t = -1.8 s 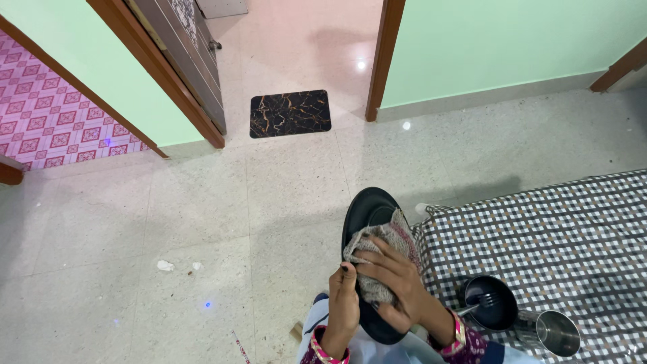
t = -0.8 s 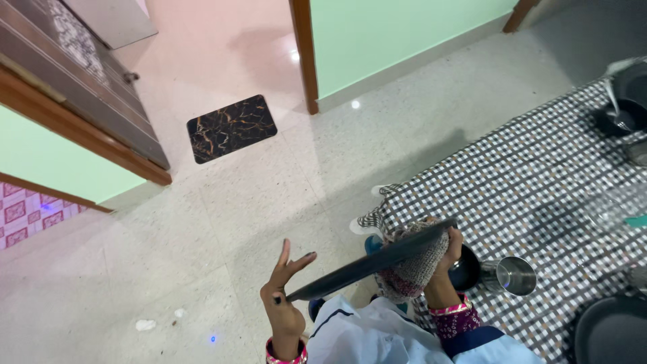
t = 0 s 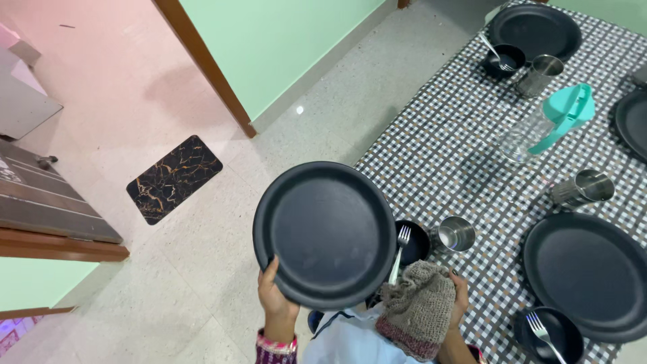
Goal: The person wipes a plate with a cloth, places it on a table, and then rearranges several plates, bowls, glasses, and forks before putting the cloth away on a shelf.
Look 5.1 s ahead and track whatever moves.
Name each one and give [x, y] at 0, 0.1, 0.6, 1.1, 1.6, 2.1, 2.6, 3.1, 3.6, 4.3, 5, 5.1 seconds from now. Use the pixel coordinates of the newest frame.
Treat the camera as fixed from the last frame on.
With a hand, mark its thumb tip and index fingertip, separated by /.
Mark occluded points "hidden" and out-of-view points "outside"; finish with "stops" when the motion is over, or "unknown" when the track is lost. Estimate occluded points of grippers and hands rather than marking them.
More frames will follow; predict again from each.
black plate: [323, 235] [336, 215] [394, 174] [404, 170] [416, 174] [420, 172] stops
grey knitted cloth: [417, 308] [421, 314] [447, 320] [467, 313] [469, 310] [456, 306] [433, 299] [413, 285] [405, 265] [363, 234] [339, 224] [339, 223]
small black bowl: [410, 243] [410, 243] [410, 243] [410, 243] [410, 243] [410, 243] [399, 235] [392, 224] [396, 228] stops
steel fork: [399, 253] [399, 253] [399, 253] [399, 253] [399, 253] [399, 253] [396, 249] [387, 236] stops
steel glass: [452, 236] [452, 236] [452, 236] [452, 236] [452, 236] [452, 236] [452, 236] [452, 236] [452, 236] [452, 236] [441, 227] [441, 227]
left hand: [275, 258]/[281, 243] [288, 229]/[294, 217] [347, 171]/[355, 173] [369, 176]/[351, 170] [374, 173]/[361, 159] [382, 173]/[366, 157] [379, 244]/[372, 233] [373, 228]/[358, 210] [381, 234]/[371, 217] [369, 260]/[376, 235] [345, 225]/[341, 210] [347, 227]/[344, 211]
right hand: [454, 275]/[430, 265] [460, 280]/[436, 271] [478, 291]/[456, 286] [500, 283]/[476, 277] [500, 281]/[477, 275] [466, 267]/[451, 270] [438, 260]/[422, 260] [424, 246]/[414, 243] [409, 239]/[405, 227] [422, 200]/[440, 183] [429, 230]/[453, 208] [428, 232]/[458, 210]

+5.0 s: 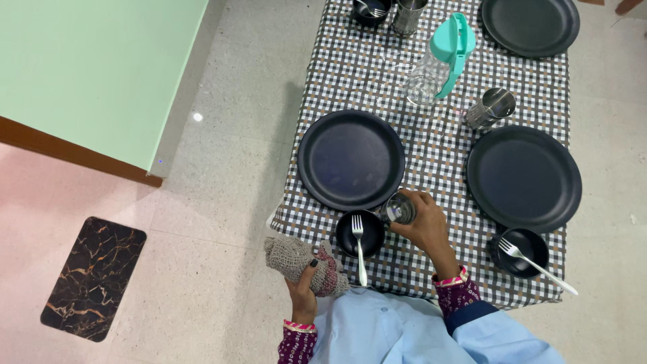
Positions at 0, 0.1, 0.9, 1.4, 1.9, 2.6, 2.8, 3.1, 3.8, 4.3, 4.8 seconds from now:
black plate: [351, 160] [351, 160] [351, 160] [351, 160] [351, 160] [345, 157] [354, 162] [350, 157] [358, 132] [363, 136] [363, 133]
grey knitted cloth: [305, 266] [305, 264] [355, 256] [355, 278] [212, 317] [159, 237] [162, 173] [211, 127] [266, 28] [312, 61] [333, 71]
small black bowl: [522, 253] [522, 253] [511, 246] [506, 242] stops
steel fork: [536, 266] [536, 266] [515, 256] [527, 259] stops
left hand: [312, 265]/[299, 247] [316, 266]/[303, 247] [372, 271]/[358, 250] [373, 290]/[354, 272] [220, 299]/[211, 284] [163, 236]/[165, 219] [163, 185]/[174, 169] [209, 133]/[225, 130] [259, 31]/[275, 37] [301, 62]/[315, 73] [326, 71]/[336, 82]
right hand: [392, 225]/[402, 192] [392, 228]/[407, 192] [485, 262]/[530, 235] [470, 245]/[518, 212] [244, 329]/[247, 293] [276, 190]/[293, 171] [293, 168]/[317, 157] [292, 161]/[312, 152] [314, 101]/[334, 103] [322, 109]/[341, 108] [337, 192]/[347, 200]

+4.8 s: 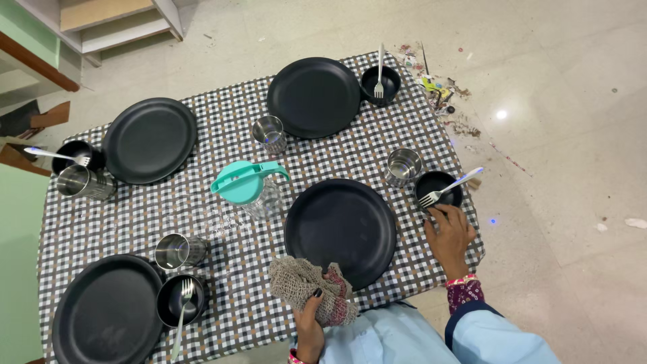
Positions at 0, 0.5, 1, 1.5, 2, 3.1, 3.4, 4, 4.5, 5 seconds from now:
grey knitted cloth: [311, 290] [294, 288] [289, 286] [282, 285] [284, 286] outside outside outside outside outside
small black bowl: [438, 192] [419, 217] [411, 219] stops
steel fork: [451, 187] [435, 215] stops
steel glass: [402, 167] [402, 167] [400, 167] [394, 170] [388, 174] stops
steel glass: [181, 252] [181, 252] [181, 252] [181, 252] [181, 252] [181, 252] [175, 248] [157, 247] [137, 255] [142, 252]
left hand: [318, 297]/[321, 282] [301, 293]/[303, 277] [295, 293]/[300, 283] [287, 288]/[291, 277] [290, 288]/[295, 274] outside outside outside outside outside
right hand: [431, 222]/[437, 208] [406, 240]/[405, 232] [400, 187]/[418, 163] [380, 178]/[405, 143] [375, 186]/[396, 146] [191, 288]/[205, 244] [151, 277]/[168, 229] [136, 270]/[142, 229] [116, 280]/[112, 238] [160, 298]/[173, 277]

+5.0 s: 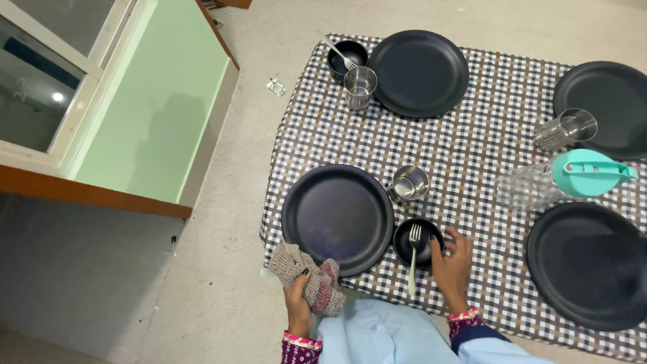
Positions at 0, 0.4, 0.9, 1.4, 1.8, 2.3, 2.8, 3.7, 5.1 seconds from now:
grey knitted cloth: [306, 278] [296, 269] [289, 263] [288, 260] [291, 254] [305, 256] [324, 259] [322, 262] [246, 241]
clear pitcher with teal lid: [563, 180] [563, 180] [563, 180] [563, 180] [563, 180] [563, 180] [534, 168] [520, 159] [498, 161]
left hand: [304, 274]/[303, 262] [291, 260]/[300, 255] [283, 256]/[291, 251] [284, 251]/[296, 248] [291, 246]/[290, 243] [304, 247]/[300, 239] [323, 252]/[324, 245] [321, 258]/[323, 250] [218, 276]/[225, 265]
right hand: [432, 238]/[446, 224] [439, 240]/[442, 231] [440, 234]/[443, 225] [435, 237]/[438, 224] [455, 242]/[470, 228] [558, 199]/[639, 151] [539, 177]/[572, 142] [517, 165]/[563, 127] [257, 242]/[260, 216]

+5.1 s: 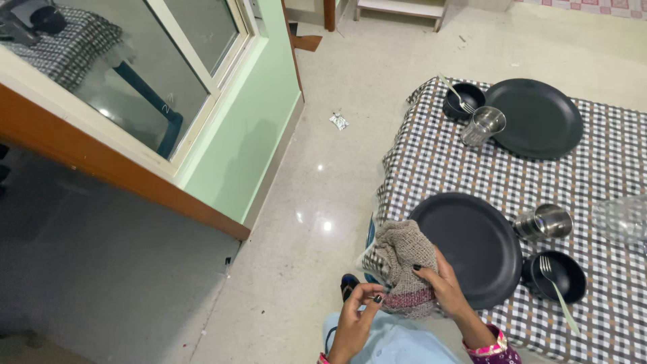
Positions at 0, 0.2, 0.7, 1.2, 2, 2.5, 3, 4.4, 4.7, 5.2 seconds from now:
grey knitted cloth: [401, 267] [390, 243] [378, 203] [399, 129] [413, 137] [325, 103] [347, 106] [414, 18] [414, 21] [415, 24]
small black bowl: [464, 102] [464, 102] [464, 102] [464, 102] [464, 102] [464, 102] [464, 102] [466, 99] [468, 98] [470, 90]
left hand: [376, 301]/[378, 291] [361, 256]/[365, 250] [360, 201]/[362, 209] [300, 120]/[307, 129] [315, 119]/[322, 127] [317, 107]/[318, 111] [336, 96]/[344, 98] [412, 7]/[417, 12] [412, 10]/[417, 16] [412, 13]/[416, 19]
right hand: [419, 268]/[413, 243] [420, 240]/[406, 223] [392, 197]/[395, 185] [384, 137]/[393, 120] [394, 144]/[402, 133] [317, 111]/[316, 95] [409, 147]/[434, 149] [452, 61]/[460, 57] [454, 61]/[461, 58] [453, 57]/[464, 50]

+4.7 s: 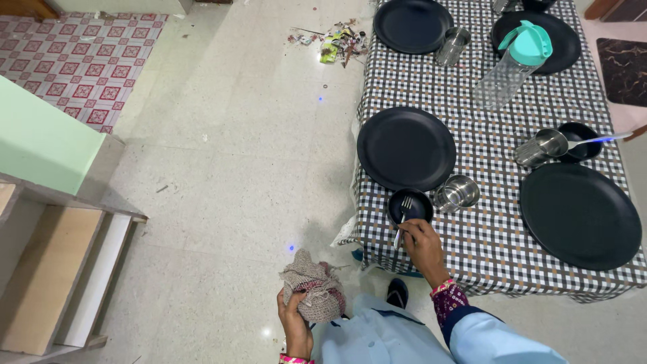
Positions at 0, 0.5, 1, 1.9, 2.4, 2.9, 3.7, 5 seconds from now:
grey knitted cloth: [312, 287] [319, 285] [314, 275] [315, 177] [390, 68] [335, 58] [342, 29] [370, 11]
left hand: [302, 293]/[294, 281] [308, 293]/[300, 283] [301, 285]/[300, 264] [290, 184]/[294, 174] [264, 123]/[273, 123] [256, 29]/[264, 35] outside/[327, 3] outside
right hand: [406, 232]/[401, 225] [418, 236]/[409, 224] [323, 312]/[311, 261] [323, 177]/[330, 160] [390, 62]/[407, 57] [336, 48]/[349, 47] [347, 21]/[355, 25] [379, 7]/[385, 18]

